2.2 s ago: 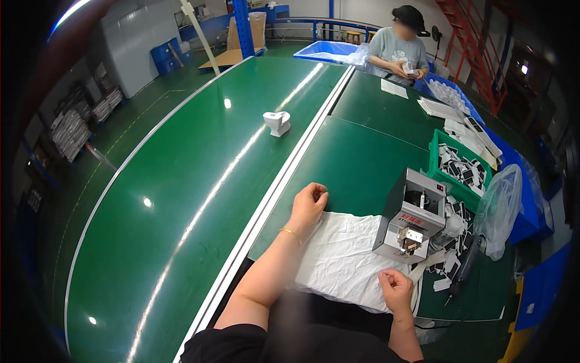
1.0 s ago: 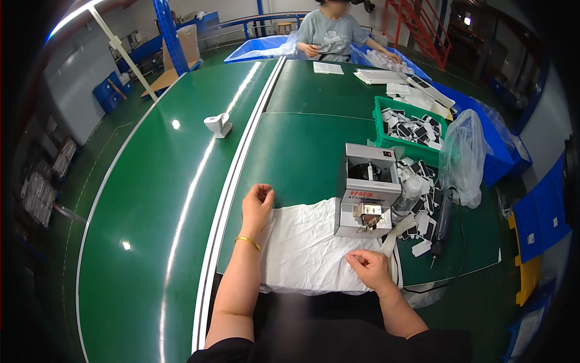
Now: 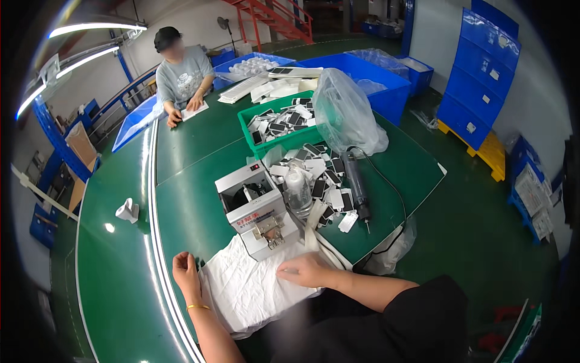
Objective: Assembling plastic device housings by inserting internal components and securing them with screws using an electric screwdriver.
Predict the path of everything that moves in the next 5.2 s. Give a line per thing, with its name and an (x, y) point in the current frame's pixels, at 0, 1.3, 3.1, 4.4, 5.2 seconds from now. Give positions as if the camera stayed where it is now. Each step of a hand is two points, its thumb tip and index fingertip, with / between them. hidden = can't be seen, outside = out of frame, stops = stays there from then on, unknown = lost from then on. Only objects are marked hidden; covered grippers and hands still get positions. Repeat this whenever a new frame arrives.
left hand: (189, 254)/(188, 254) (194, 252)/(191, 251) (195, 252)/(192, 251) (175, 322)/(161, 318) (187, 358)/(172, 352)
right hand: (280, 275)/(281, 271) (286, 271)/(287, 268) (288, 269)/(289, 267) (288, 257)/(291, 254) (286, 272)/(284, 264)

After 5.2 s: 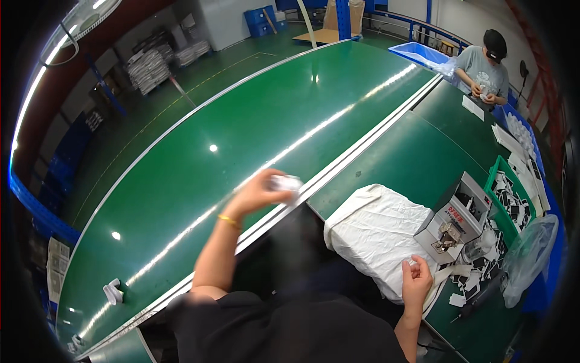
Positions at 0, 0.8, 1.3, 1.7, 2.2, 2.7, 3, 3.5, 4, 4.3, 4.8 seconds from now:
white toilet-shaped plastic housing: (285, 186) (420, 268) (414, 271) (404, 283) (402, 282) (400, 282) (399, 282) (399, 288) (398, 289) (397, 286) (386, 272)
white plastic battery cover: (458, 300) (458, 300) (456, 300) (453, 294) (452, 291) (399, 288) (397, 288) (391, 298) (390, 299) (392, 293) (383, 281)
left hand: (286, 197)/(281, 181) (396, 297)/(421, 249) (388, 295)/(410, 243) (381, 303)/(411, 257) (383, 302)/(412, 253) (384, 302)/(410, 251) (382, 301)/(411, 254) (391, 292)/(405, 257) (388, 298)/(406, 260) (381, 308)/(408, 256) (376, 293)/(395, 240)
right hand: (405, 265)/(412, 260) (418, 285)/(395, 280) (454, 299)/(460, 300) (444, 299)/(453, 297) (450, 295)/(460, 289) (403, 288)/(407, 280) (403, 286)/(417, 269) (399, 293)/(409, 277) (399, 294)/(408, 278) (400, 291)/(407, 276) (394, 278)/(399, 262)

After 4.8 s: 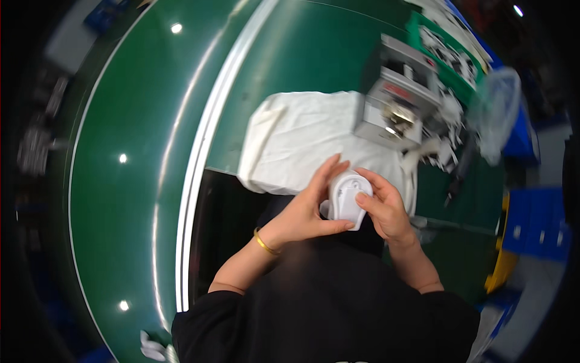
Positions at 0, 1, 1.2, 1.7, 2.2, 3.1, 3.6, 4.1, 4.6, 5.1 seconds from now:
white toilet-shaped plastic housing: (348, 200) (305, 174) (305, 176) (307, 184) (286, 196) (227, 193) (233, 194) (233, 198) (206, 205) (141, 352)
white toilet-shaped plastic housing: (153, 348) (141, 328) (120, 306) (118, 300) (129, 236) (124, 218) stops
white plastic battery cover: (349, 209) (313, 170) (312, 172) (314, 181) (293, 202) (230, 198) (238, 193) (244, 197) (253, 127) (241, 124)
left hand: (349, 227)/(337, 153) (147, 318)/(144, 331) (138, 290)/(124, 293) (166, 263)/(136, 236) (142, 238)/(126, 228) (255, 214)/(200, 171) (256, 210)/(201, 174) (258, 214)/(201, 179) (235, 215)/(178, 194) (140, 338)/(140, 355)
right hand: (360, 197)/(356, 171) (312, 157)/(300, 148) (312, 160)/(301, 150) (314, 171)/(303, 157) (294, 189)/(284, 164) (235, 189)/(225, 161) (250, 199)/(232, 168) (248, 203)/(237, 177) (253, 131)/(250, 120) (244, 125)/(238, 117)

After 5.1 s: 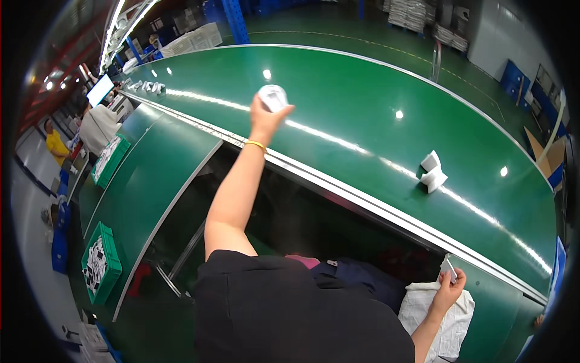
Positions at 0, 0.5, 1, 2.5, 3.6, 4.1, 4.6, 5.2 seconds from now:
white toilet-shaped plastic housing: (273, 99) (156, 182) (163, 173) hidden hidden hidden hidden hidden
white toilet-shaped plastic housing: (432, 172) (432, 172) (432, 172) (457, 185) (418, 362) outside outside outside
white plastic battery cover: (450, 270) (443, 268) (439, 270) (423, 264) outside outside outside outside
left hand: (291, 109)/(266, 93) (159, 176)/(154, 168) (167, 175)/(163, 163) (438, 198)/(449, 169) outside/(443, 356) outside outside outside
right hand: (450, 272)/(455, 267) (444, 269)/(448, 265) (440, 271)/(444, 267) (423, 266)/(435, 266) outside outside outside outside

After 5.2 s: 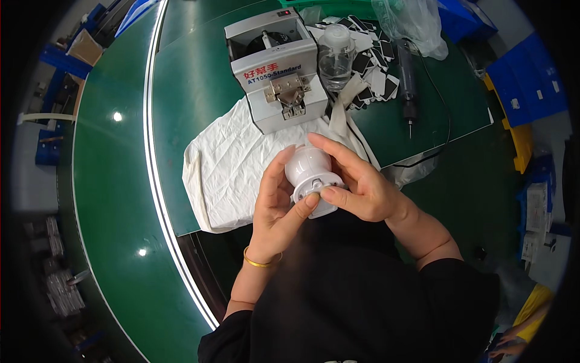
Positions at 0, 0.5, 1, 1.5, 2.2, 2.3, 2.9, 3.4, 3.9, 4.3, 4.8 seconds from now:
white toilet-shaped plastic housing: (314, 181) (306, 177) (296, 186) (311, 187) (315, 187) (317, 186) (316, 187) (317, 186) (316, 185) (316, 185) (311, 186)
white plastic battery cover: (321, 200) (309, 190) (299, 190) (316, 194) (320, 194) (321, 193) (321, 193) (321, 193) (321, 192) (321, 192) (315, 192)
dark gray electric screwdriver: (407, 83) (407, 83) (407, 76) (422, 63) (276, 9) (277, 9) (356, 114) (352, 118) (345, 117) (351, 123) (425, 83)
left hand: (317, 198)/(291, 147) (326, 222)/(259, 149) (314, 213)/(276, 161) (323, 210)/(322, 179) (329, 210)/(323, 179) (329, 209)/(324, 179) (328, 208)/(323, 177) (329, 207)/(322, 176) (329, 208)/(322, 177) (330, 207)/(322, 177) (325, 207)/(313, 171)
right hand: (326, 191)/(313, 139) (309, 179)/(302, 131) (394, 70)/(412, 60) (420, 48)/(410, 30) (247, 36)/outside (247, 34)/outside (285, 150)/(298, 64) (286, 150)/(292, 101) (291, 147)/(294, 93) (286, 163)/(291, 98) (409, 72)/(416, 73)

